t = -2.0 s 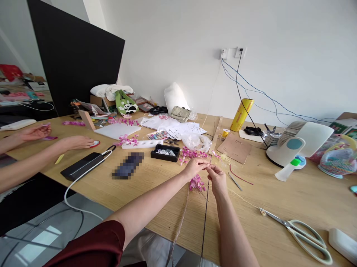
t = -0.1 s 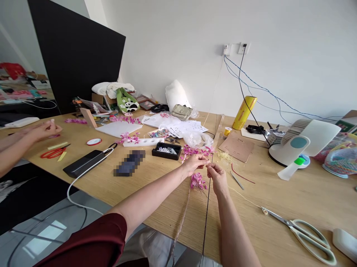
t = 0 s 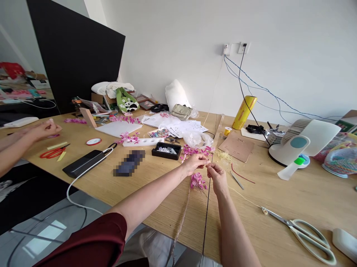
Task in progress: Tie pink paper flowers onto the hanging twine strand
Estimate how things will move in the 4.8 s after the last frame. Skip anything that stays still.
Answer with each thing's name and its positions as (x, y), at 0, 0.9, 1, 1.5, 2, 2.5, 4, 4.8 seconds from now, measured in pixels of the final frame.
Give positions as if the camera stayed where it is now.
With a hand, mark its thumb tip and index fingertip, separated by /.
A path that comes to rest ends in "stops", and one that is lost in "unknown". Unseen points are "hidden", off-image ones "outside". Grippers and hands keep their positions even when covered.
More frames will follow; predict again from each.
large cream-handled scissors: (298, 230) (298, 230) (298, 230) (298, 230) (298, 230) (298, 230) (256, 227) (184, 189)
pink paper flower sprig: (203, 158) (212, 163) (212, 164) (197, 159) (185, 157) (182, 158) (178, 154) (185, 159)
thin yellow thread with small bundle: (253, 204) (251, 201) (251, 201) (246, 196) (244, 192) (247, 190) (216, 184) (218, 186)
left hand: (211, 162)/(207, 163) (210, 164)/(207, 165) (210, 164)/(206, 166) (201, 163)/(198, 164) (189, 162)/(187, 163) (186, 162)/(185, 162) (184, 156)/(183, 157) (190, 162)/(189, 162)
right hand: (208, 166)/(208, 168) (206, 166)/(205, 165) (205, 166)/(205, 166) (200, 169)/(200, 173) (202, 172)/(199, 175) (215, 172)/(213, 166) (244, 236)/(240, 230) (186, 189)/(180, 197)

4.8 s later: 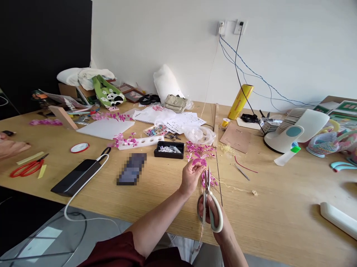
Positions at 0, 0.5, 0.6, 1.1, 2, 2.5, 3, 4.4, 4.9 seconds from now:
large cream-handled scissors: (209, 199) (211, 195) (212, 196) (211, 198) (293, 211) (299, 215) stops
pink paper flower sprig: (199, 163) (199, 164) (199, 163) (199, 164) (193, 161) (194, 161) (193, 160) (204, 169) (205, 170)
thin yellow thread with small bundle: (237, 188) (239, 189) (239, 190) (245, 193) (245, 193) (253, 195) (245, 189) (261, 196) (261, 196)
left hand: (205, 166)/(204, 165) (206, 168)/(204, 169) (206, 168)/(204, 169) (206, 168)/(204, 170) (201, 167)/(199, 168) (203, 167)/(201, 168) (202, 161)/(199, 163) (211, 170)/(209, 172) (209, 171)/(209, 172)
right hand: (208, 196)/(201, 203) (207, 191)/(205, 200) (208, 192)/(205, 201) (208, 192)/(203, 200) (290, 211)/(299, 224) (256, 195)/(251, 189) (244, 179)/(241, 179) (207, 166)/(209, 168) (210, 165)/(210, 166)

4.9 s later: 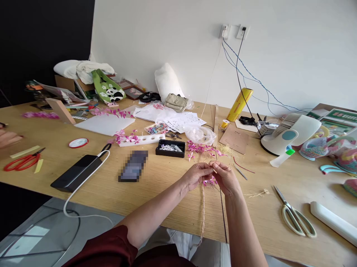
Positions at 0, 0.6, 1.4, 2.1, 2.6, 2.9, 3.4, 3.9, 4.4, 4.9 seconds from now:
pink paper flower sprig: (209, 169) (207, 169) (207, 163) (197, 161) (196, 151) (190, 151) (196, 146) stops
left hand: (213, 170)/(212, 171) (214, 170)/(212, 172) (209, 162)/(213, 162) (200, 157)/(200, 159) (200, 157)/(201, 159) (195, 157)/(195, 159) (204, 150)/(202, 153) (201, 149)/(202, 149) (197, 152)/(199, 151) (201, 158)/(204, 155)
right hand: (214, 164)/(213, 165) (212, 164)/(210, 162) (210, 166)/(206, 166) (204, 173)/(201, 176) (212, 173)/(210, 172) (226, 175)/(224, 175) (237, 178)/(235, 179) stops

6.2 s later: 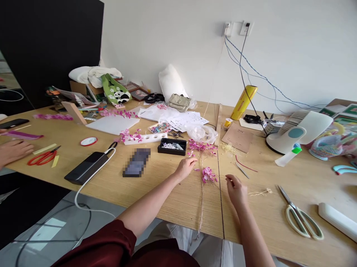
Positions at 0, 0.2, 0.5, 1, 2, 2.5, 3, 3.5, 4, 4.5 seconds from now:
large cream-handled scissors: (297, 212) (297, 212) (297, 212) (297, 212) (297, 212) (297, 212) (301, 210) (306, 212) stops
thin yellow thread with small bundle: (261, 193) (261, 193) (261, 193) (262, 194) (257, 192) (254, 202) (258, 200) (249, 201) (248, 206) (247, 208)
left hand: (194, 163)/(198, 161) (191, 162)/(195, 160) (200, 163)/(203, 160) (248, 198)/(247, 194) (235, 187)/(235, 190) (220, 194)/(219, 198) (214, 200)/(215, 205) (213, 202)/(213, 208) (206, 200)/(207, 205) (205, 202)/(206, 208)
right hand: (228, 180)/(225, 177) (227, 189)/(221, 186) (274, 203)/(271, 201) (278, 198)/(276, 191) (276, 196)/(267, 190) (281, 197)/(272, 188) (299, 216)/(294, 212) (273, 195)/(271, 188) (281, 198)/(273, 188) (272, 192)/(266, 188)

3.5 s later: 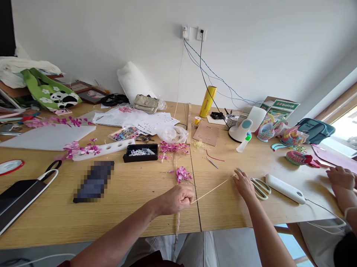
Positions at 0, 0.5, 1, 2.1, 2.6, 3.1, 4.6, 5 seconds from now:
thin yellow thread with small bundle: (215, 188) (215, 193) (215, 195) (227, 182) (227, 184) (230, 180) (235, 175) (219, 181)
left hand: (184, 200)/(185, 205) (178, 199)/(179, 204) (177, 202)/(178, 208) (188, 181)/(188, 186) (195, 181)/(197, 186) (182, 166)/(187, 164) (180, 171)/(178, 178) (173, 166)/(174, 166)
right hand: (235, 177)/(234, 172) (241, 178)/(236, 171) (235, 174)/(231, 173) (205, 185)/(207, 192) (200, 187)/(199, 182) (208, 181)/(208, 186) (219, 175)/(216, 171) (223, 173)/(220, 171)

